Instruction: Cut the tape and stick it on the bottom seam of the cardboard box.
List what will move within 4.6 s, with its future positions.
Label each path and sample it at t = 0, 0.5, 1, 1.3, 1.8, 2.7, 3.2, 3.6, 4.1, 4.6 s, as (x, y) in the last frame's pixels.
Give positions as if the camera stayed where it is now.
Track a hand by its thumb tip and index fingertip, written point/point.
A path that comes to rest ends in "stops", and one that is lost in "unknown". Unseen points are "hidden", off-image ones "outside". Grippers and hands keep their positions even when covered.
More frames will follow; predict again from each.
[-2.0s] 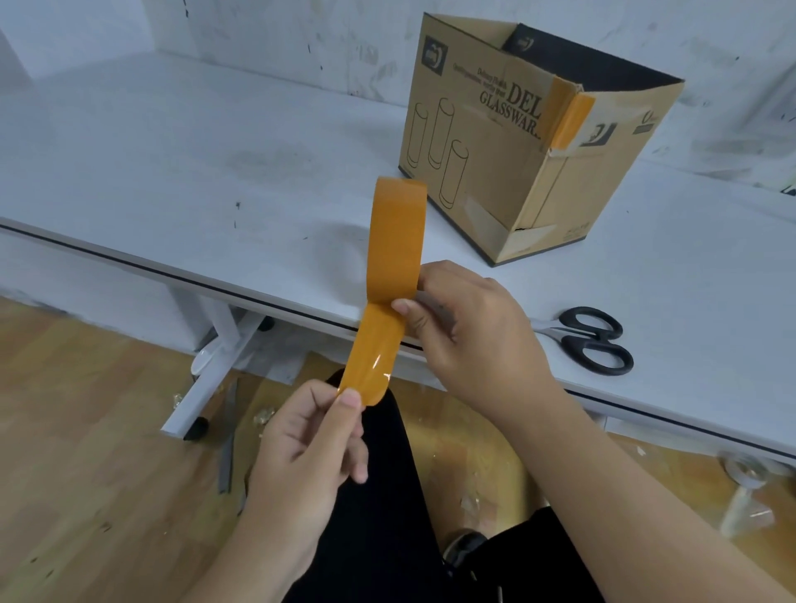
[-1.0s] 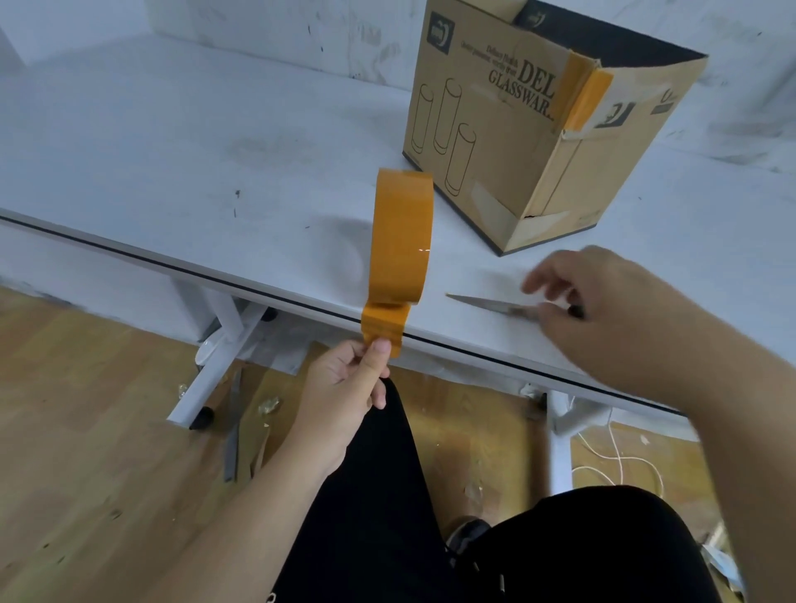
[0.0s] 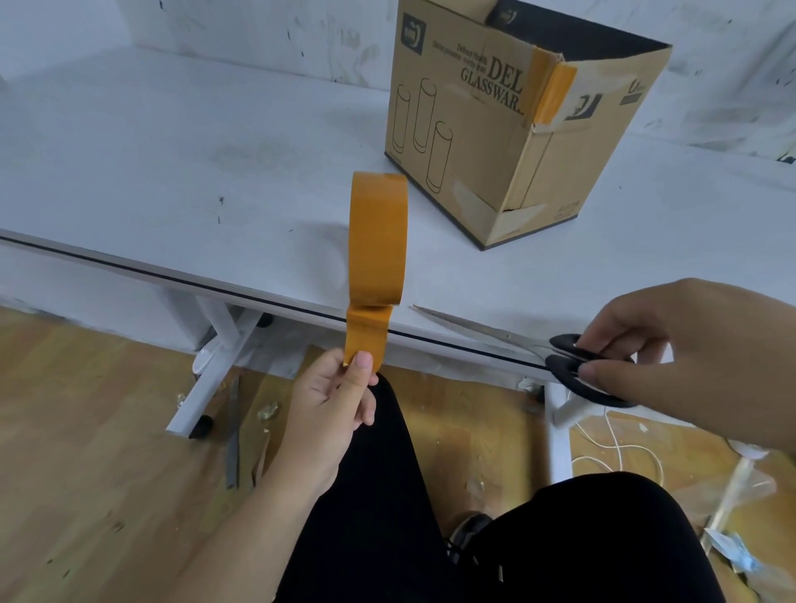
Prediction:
roll of orange tape: (377, 239) (387, 247) (384, 243) (384, 243) (383, 240) (397, 223) stops
black-handled scissors: (537, 348) (508, 384) (504, 384) (494, 382) (469, 371) (448, 386) (538, 297) (536, 285) (540, 282) (544, 279)
small piece of orange tape: hidden hidden hidden hidden hidden (380, 381) (392, 378) (457, 356) (518, 269) (575, 171)
left hand: (366, 354)/(371, 378) (367, 354)/(371, 382) (365, 352)/(370, 378) (366, 352)/(375, 376) (377, 357)/(379, 377) (392, 394)/(393, 412) (393, 391)/(401, 405) (464, 367)/(460, 387) (527, 288)/(532, 295) (562, 179)/(543, 78)
right hand: (579, 371)/(578, 365) (528, 394)/(543, 393) (522, 401)/(542, 412) (510, 398)/(527, 401) (483, 388)/(511, 404) (474, 392)/(487, 385) (571, 314)/(574, 293) (564, 284)/(556, 272) (532, 259)/(514, 262) (581, 170)/(575, 182)

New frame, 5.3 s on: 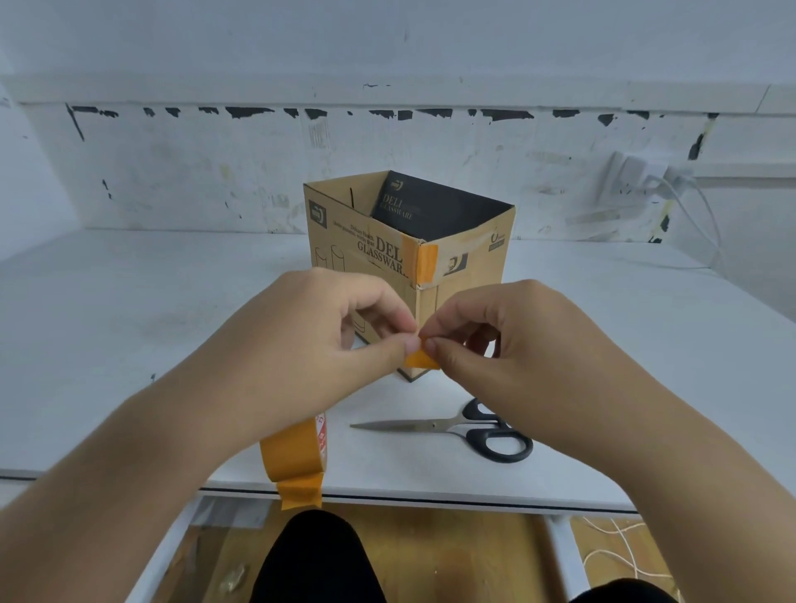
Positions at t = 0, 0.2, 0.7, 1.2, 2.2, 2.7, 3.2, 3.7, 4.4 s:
small piece of orange tape: (419, 356) (415, 355) (421, 361) (417, 346) (415, 300) stops
left hand: (425, 341)/(432, 338) (420, 331)/(430, 334) (445, 369)/(433, 356) (415, 325)/(411, 338) (401, 286)/(397, 291) (405, 281)/(401, 286) (409, 282)/(399, 288) (411, 285)/(405, 282) (409, 288)/(397, 286)
right hand: (420, 341)/(406, 356) (416, 345)/(403, 357) (417, 354)/(410, 369) (422, 332)/(424, 336) (435, 299)/(439, 301) (437, 296)/(441, 299) (436, 294)/(444, 299) (440, 289)/(443, 297) (425, 289)/(442, 297)

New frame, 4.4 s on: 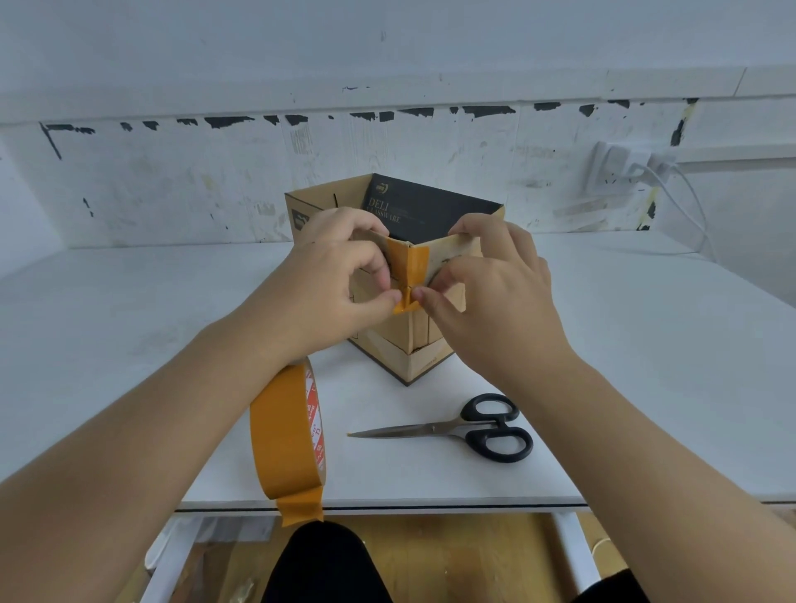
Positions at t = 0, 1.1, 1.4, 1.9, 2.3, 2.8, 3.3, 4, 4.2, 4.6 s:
left hand: (399, 292)/(387, 291) (405, 310)/(371, 276) (406, 310)/(372, 275) (407, 310)/(380, 250) (406, 311)/(399, 236) (410, 295)/(404, 244) (411, 282)/(406, 251) (404, 287)/(404, 245) (402, 299)/(403, 246) (403, 309)/(405, 245)
right hand: (415, 292)/(433, 299) (408, 307)/(424, 307) (410, 314)/(426, 308) (417, 313)/(434, 307) (418, 315)/(435, 309) (412, 299)/(436, 253) (410, 284)/(423, 241) (414, 297)/(425, 240) (415, 301)/(424, 240) (413, 307)/(424, 240)

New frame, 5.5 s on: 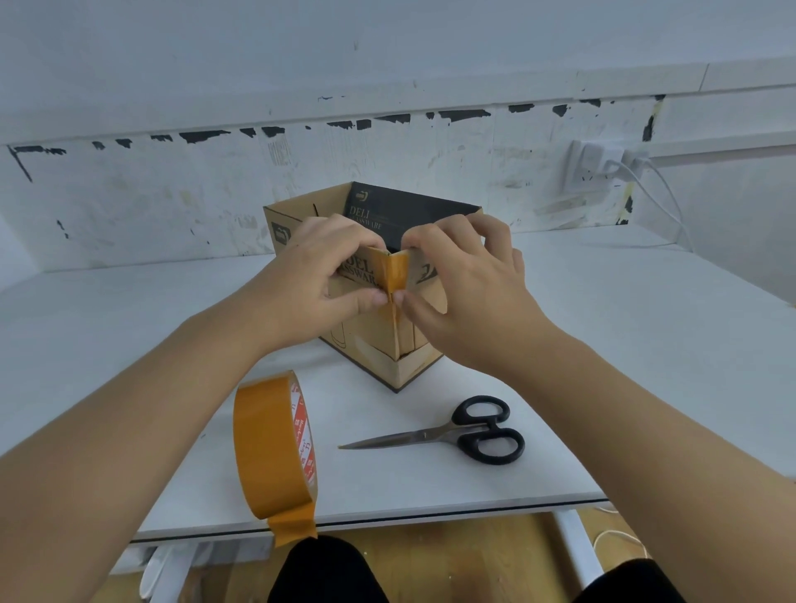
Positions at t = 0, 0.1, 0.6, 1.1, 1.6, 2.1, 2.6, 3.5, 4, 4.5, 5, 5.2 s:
left hand: (390, 291)/(387, 254) (387, 291)/(389, 254) (389, 293)/(386, 253) (359, 286)/(359, 215) (358, 349)/(343, 343) (375, 346)/(362, 344) (383, 351)/(357, 347) stops
right hand: (396, 292)/(400, 244) (398, 291)/(400, 246) (399, 299)/(404, 242) (424, 322)/(429, 209) (405, 356)/(441, 208) (392, 356)/(433, 216) (390, 354)/(426, 219) (384, 351)/(419, 218) (378, 360)/(420, 219) (383, 356)/(421, 221) (379, 360)/(418, 220) (378, 362)/(419, 221)

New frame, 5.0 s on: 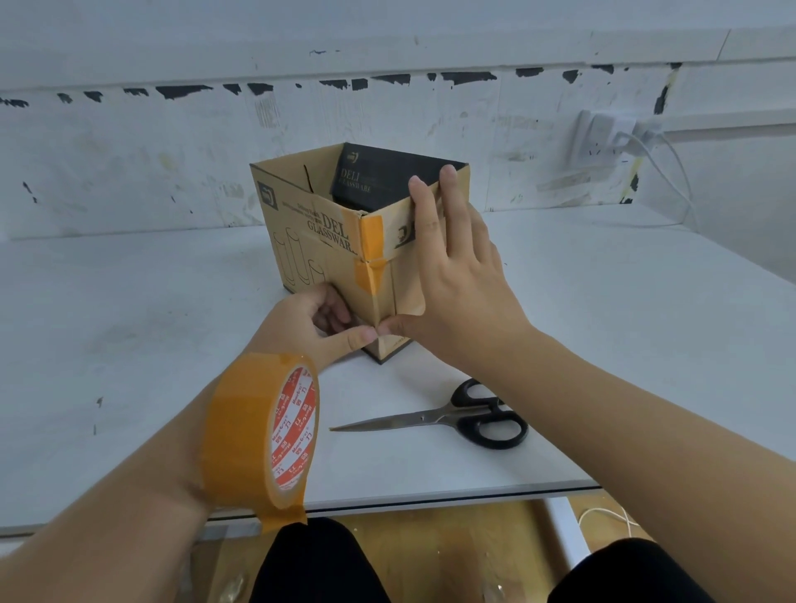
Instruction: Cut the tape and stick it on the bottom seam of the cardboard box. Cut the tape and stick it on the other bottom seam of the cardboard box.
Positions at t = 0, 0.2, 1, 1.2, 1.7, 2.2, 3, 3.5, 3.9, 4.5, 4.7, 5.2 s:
roll of orange tape: (261, 431) (261, 431) (261, 431) (261, 431) (277, 418) (271, 421) (269, 399) (271, 397) (264, 388) (271, 395) (280, 373) (280, 377)
left hand: (379, 330)/(347, 320) (379, 329)/(346, 319) (226, 299)/(264, 310) (166, 394)/(185, 377) (270, 541)/(300, 507) (278, 535)/(303, 531) (270, 552)/(272, 593) outside outside (288, 597)/outside (275, 588)/outside (286, 580)/outside
right hand: (375, 337)/(421, 184) (374, 339)/(422, 185) (361, 358)/(351, 340) (284, 454)/(296, 449) (258, 511)/(278, 489) (236, 512)/(279, 485) (260, 469)/(296, 476) (257, 463)/(290, 463) (274, 436)/(293, 439) (263, 468)/(300, 486) (273, 452)/(273, 448) (271, 445)/(295, 461)

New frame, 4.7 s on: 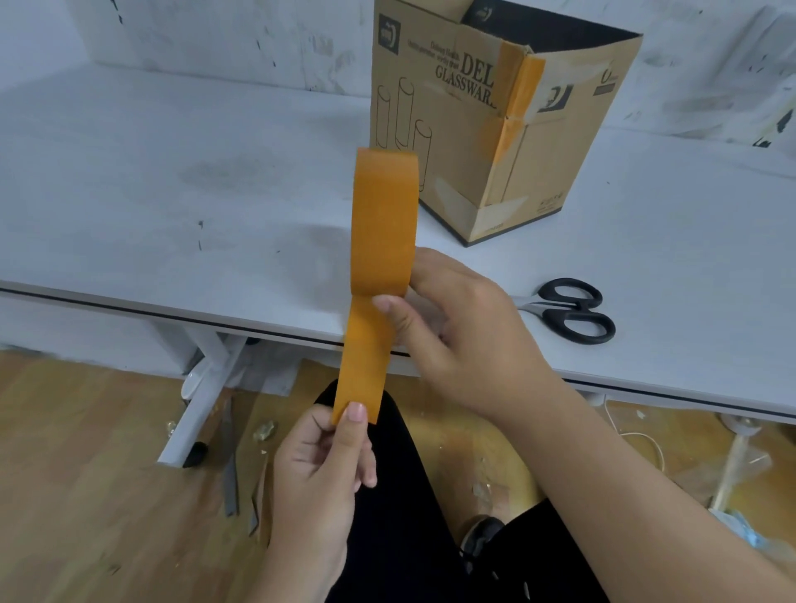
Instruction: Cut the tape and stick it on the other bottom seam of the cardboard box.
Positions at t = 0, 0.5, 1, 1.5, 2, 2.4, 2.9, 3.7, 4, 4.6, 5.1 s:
roll of orange tape: (384, 224) (381, 229) (388, 230) (382, 230) (374, 238) (366, 237) (371, 238) stops
black-handled scissors: (534, 305) (534, 305) (534, 305) (534, 305) (526, 302) (530, 302) (560, 397) (513, 419) (490, 404) (454, 384) (446, 382)
left hand: (358, 403)/(359, 446) (364, 401)/(367, 437) (382, 351)/(391, 374) (370, 379)/(384, 397) (371, 385)/(385, 406) (372, 386)/(386, 398) (373, 383)/(389, 401) (381, 378)/(389, 400) stops
right hand: (380, 287)/(373, 289) (376, 283)/(393, 304) (378, 287)/(393, 312) (378, 293)/(388, 275) (565, 300)/(536, 279) (577, 303)/(566, 287) (597, 410)/(598, 399) (543, 459)/(563, 446) (519, 446)/(544, 432) (488, 403)/(511, 393) (471, 393)/(501, 380)

